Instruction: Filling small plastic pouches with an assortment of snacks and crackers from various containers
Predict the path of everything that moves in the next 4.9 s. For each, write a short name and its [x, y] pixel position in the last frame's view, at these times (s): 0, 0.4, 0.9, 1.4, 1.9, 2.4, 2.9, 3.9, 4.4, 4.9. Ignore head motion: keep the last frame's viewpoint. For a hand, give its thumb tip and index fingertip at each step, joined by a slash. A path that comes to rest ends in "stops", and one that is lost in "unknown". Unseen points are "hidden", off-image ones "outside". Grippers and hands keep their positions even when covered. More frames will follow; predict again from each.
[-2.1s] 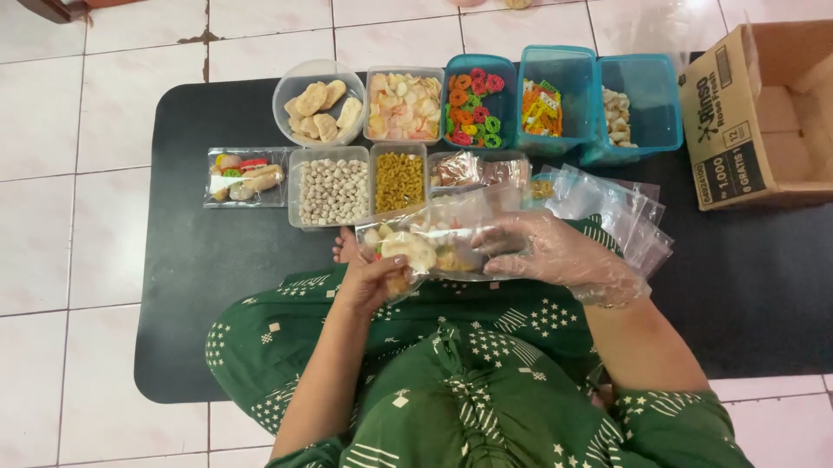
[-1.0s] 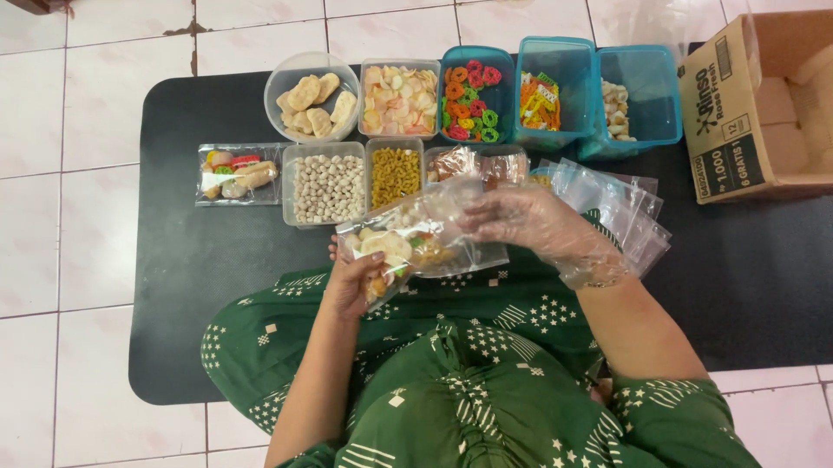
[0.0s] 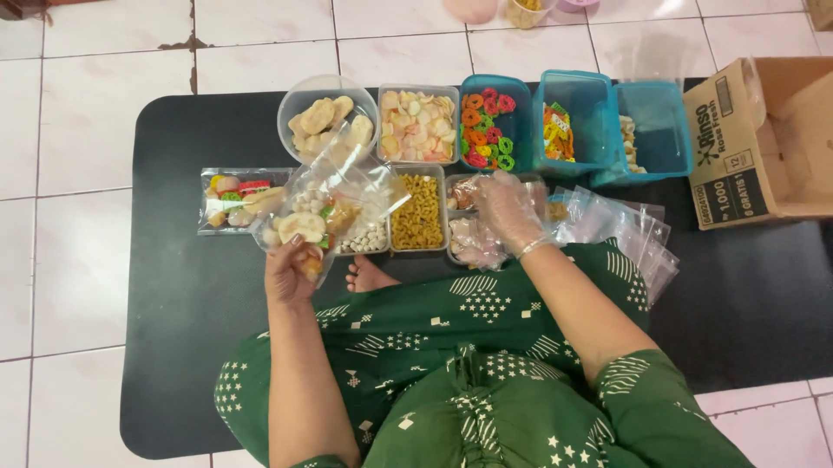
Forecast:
clear zip pouch of assorted snacks: [328, 205] [332, 213] [349, 213] [372, 218] [371, 224] [371, 225] [370, 228] [373, 229] [375, 237] [369, 214]
small reddish-brown seasoning sachet: hidden [460, 194] [472, 194] [474, 199] [436, 226] [419, 229] [403, 241] [382, 249] [384, 255] [370, 237]
left hand: [299, 241]/[291, 231] [309, 241]/[301, 230] [322, 241]/[313, 232] [339, 247]/[331, 228] [344, 251]/[336, 231] [348, 251]/[341, 228] [349, 248]/[342, 225] [352, 252]/[345, 229] [356, 252]/[348, 229] [333, 244]/[329, 228]
right hand: [479, 196]/[480, 193] [471, 187]/[477, 189] [482, 197]/[484, 189] [485, 195]/[495, 164] [451, 206]/[449, 196] [429, 207]/[413, 192] [440, 217]/[419, 197] [406, 217]/[424, 240] [399, 242]/[394, 238] [501, 167]/[499, 168]

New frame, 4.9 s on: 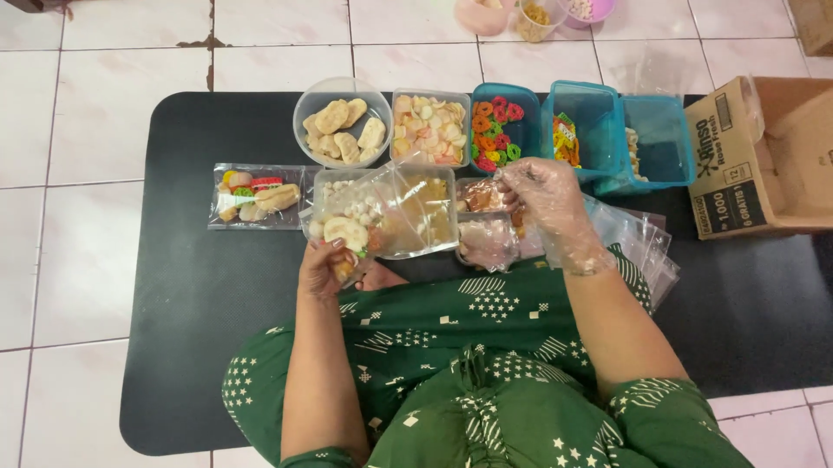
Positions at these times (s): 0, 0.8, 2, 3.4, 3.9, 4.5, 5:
clear zip pouch of assorted snacks: [375, 217] [380, 220] [384, 229] [386, 230] [387, 226] [389, 225] [385, 233]
small reddish-brown seasoning sachet: [375, 239] [383, 240] [392, 246] [392, 247] [395, 243] [393, 242] [395, 251]
small white seasoning sachet: [485, 239] [482, 238] [462, 229] [452, 233] [428, 231] [410, 241] [408, 253]
left hand: [339, 245]/[334, 229] [345, 247]/[342, 229] [354, 251]/[349, 227] [359, 249]/[353, 222] [360, 251]/[352, 224] [358, 244]/[350, 218] [360, 251]/[353, 224]
right hand: [508, 172]/[506, 173] [492, 232]/[495, 225] [459, 224]/[461, 208] [441, 216]/[443, 205] [450, 201]/[424, 195] [445, 209]/[432, 192] [428, 243]/[450, 259]

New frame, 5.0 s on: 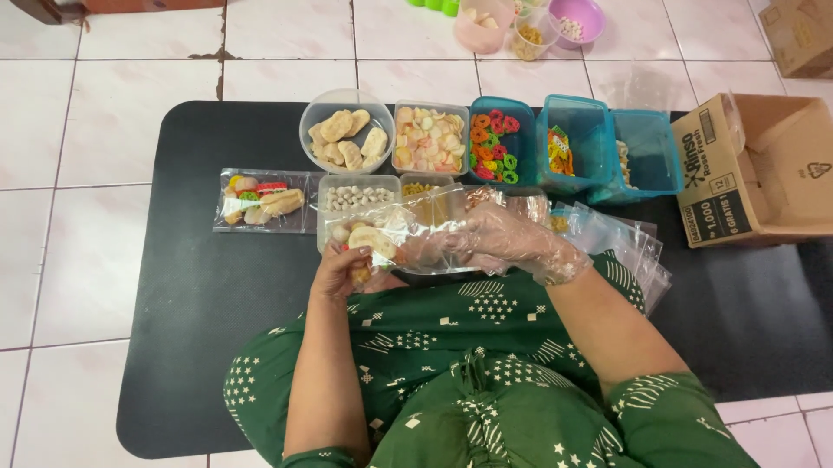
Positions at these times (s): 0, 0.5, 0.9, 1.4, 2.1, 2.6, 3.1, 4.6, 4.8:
left hand: [367, 252]/[362, 226] [369, 251]/[363, 226] [370, 251]/[364, 224] [368, 252]/[364, 227] [370, 252]/[364, 227] [370, 254]/[366, 229] [372, 256]/[367, 230] [379, 254]/[375, 251] [374, 254]/[370, 258]
right hand: [438, 238]/[458, 256] [439, 245]/[429, 243] [445, 240]/[443, 234] [447, 232]/[438, 218] [439, 247]/[428, 225] [434, 260]/[429, 241] [429, 272]/[432, 257] [445, 206]/[436, 192] [467, 201]/[460, 179]

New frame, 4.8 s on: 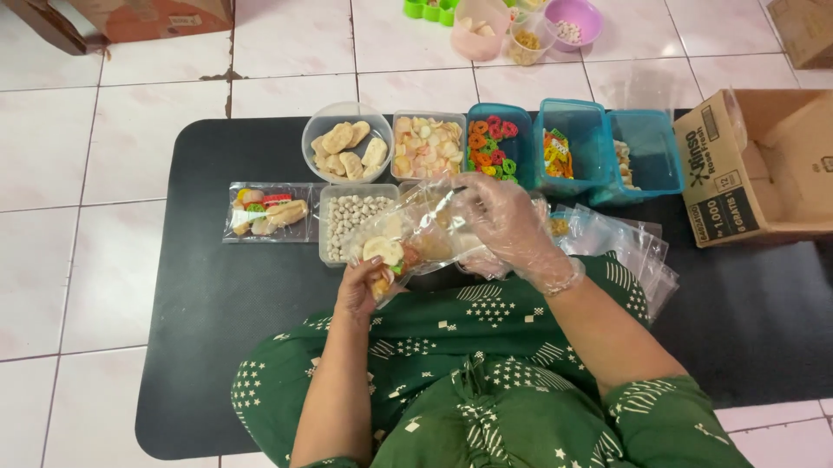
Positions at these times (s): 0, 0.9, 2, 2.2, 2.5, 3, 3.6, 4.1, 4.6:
clear zip pouch of assorted snacks: [409, 237] [457, 260] [508, 307] [509, 309] [510, 315] [517, 322] [523, 331] [530, 339] [534, 352]
small reddish-brown seasoning sachet: [410, 255] [474, 271] hidden hidden hidden hidden hidden hidden hidden
left hand: [377, 259]/[374, 263] [415, 306]/[426, 270] [502, 297]/[500, 278] [499, 300]/[496, 285] [502, 301]/[501, 297] [509, 305]/[505, 307] [518, 313]/[510, 319] [523, 319]/[514, 327] [525, 341]/[505, 355]
right hand: [457, 202]/[451, 182] [508, 227]/[506, 215] [540, 283]/[534, 272] [535, 302]/[535, 292] [538, 299]/[535, 296] [535, 308]/[541, 298] [537, 315]/[553, 317] [544, 320]/[552, 321] [551, 337]/[553, 335]

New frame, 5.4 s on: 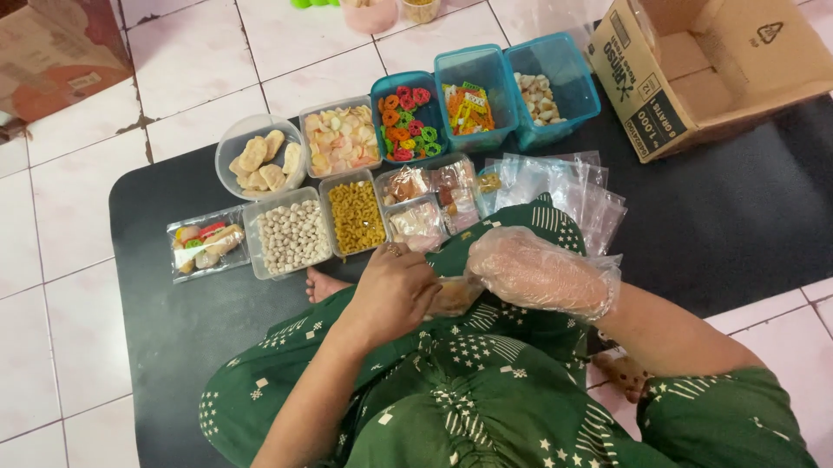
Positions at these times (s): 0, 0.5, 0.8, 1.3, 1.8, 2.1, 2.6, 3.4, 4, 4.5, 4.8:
clear zip pouch of assorted snacks: [452, 294] [443, 292] [442, 287] [435, 293] [438, 293] [437, 292] [439, 287] [465, 219] outside [712, 1] [687, 9]
left hand: [440, 284]/[432, 284] [416, 291]/[415, 295] [428, 284]/[426, 276] [431, 286]/[428, 285] [435, 283]/[431, 286] [429, 284]/[431, 282] [425, 282]/[420, 284] [425, 264]/[414, 218] [401, 269]/[400, 258] [381, 272]/[388, 268] [379, 274]/[388, 272]
right hand: [483, 280]/[481, 278] [469, 280]/[477, 279] [460, 280]/[466, 266] [445, 289]/[461, 283] [449, 286]/[460, 280] [444, 282]/[452, 280] [461, 271]/[472, 277] [539, 224]/[532, 224] outside [743, 1]/[726, 2] [678, 6]/[673, 27]

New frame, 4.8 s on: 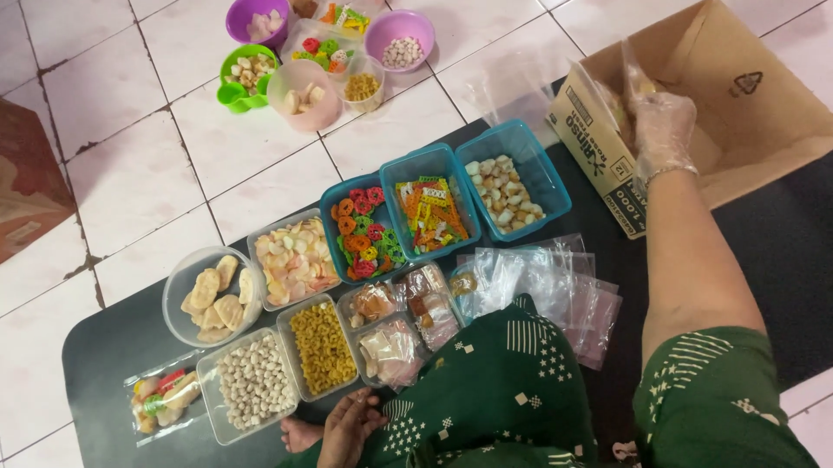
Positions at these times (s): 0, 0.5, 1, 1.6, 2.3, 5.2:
clear zip pouch of assorted snacks: [640, 88] [627, 92] [604, 99] [607, 99] [597, 111] [485, 270]
left hand: [358, 399]/[369, 390] [357, 399]/[368, 390] [357, 400]/[368, 391] [357, 396]/[368, 390] [365, 396]/[371, 387] outside
right hand: [629, 86]/[628, 107] [621, 103]/[620, 104] [603, 74]/[607, 100] [628, 76]/[622, 86] [613, 93]/[614, 115] [461, 262]/[467, 262]

